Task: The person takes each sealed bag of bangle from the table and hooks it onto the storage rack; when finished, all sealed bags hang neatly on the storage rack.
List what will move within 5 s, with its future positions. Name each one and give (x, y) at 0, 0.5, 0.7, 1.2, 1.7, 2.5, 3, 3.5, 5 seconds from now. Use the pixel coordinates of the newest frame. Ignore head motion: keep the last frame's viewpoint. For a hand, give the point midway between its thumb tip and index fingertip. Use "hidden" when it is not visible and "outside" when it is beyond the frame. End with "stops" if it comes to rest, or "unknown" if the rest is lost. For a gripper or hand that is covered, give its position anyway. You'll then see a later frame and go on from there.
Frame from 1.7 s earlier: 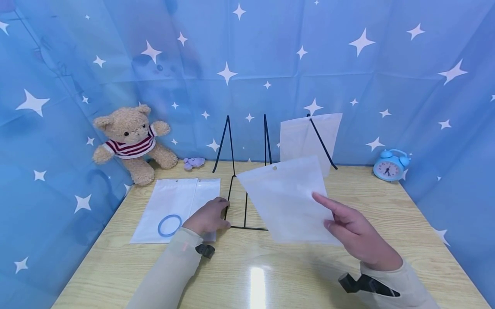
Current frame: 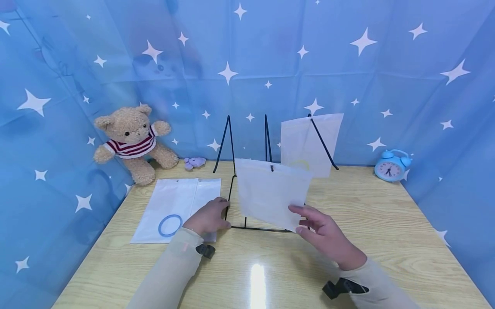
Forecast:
right hand: (300, 218) (293, 224) (291, 226) (291, 225) (292, 225) stops

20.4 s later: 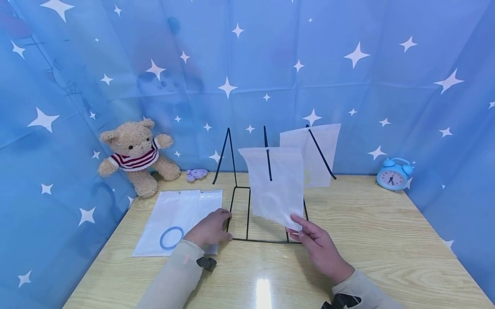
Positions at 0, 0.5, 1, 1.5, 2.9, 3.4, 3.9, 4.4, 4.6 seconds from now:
right hand: (301, 223) (302, 224) (302, 223) (302, 223) (300, 199) (301, 176) (299, 158) stops

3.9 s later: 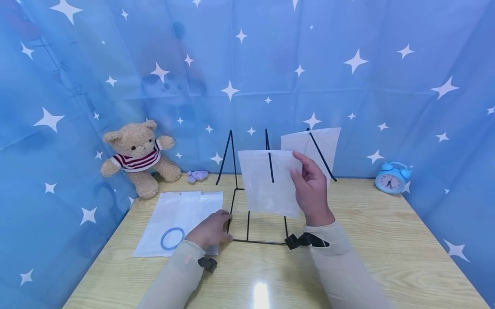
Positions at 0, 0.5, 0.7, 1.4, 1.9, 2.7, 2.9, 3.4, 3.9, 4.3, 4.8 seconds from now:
translucent sealed bag with pale bangle: (271, 183) (271, 183) (271, 183) (273, 182) (273, 180) (267, 169) (271, 171) (269, 171) (269, 168) (269, 164) (271, 160)
right hand: (300, 160) (299, 161) (299, 162) (297, 163) (295, 162) (290, 167) (289, 171) (285, 187) (287, 187) (289, 181) (290, 180)

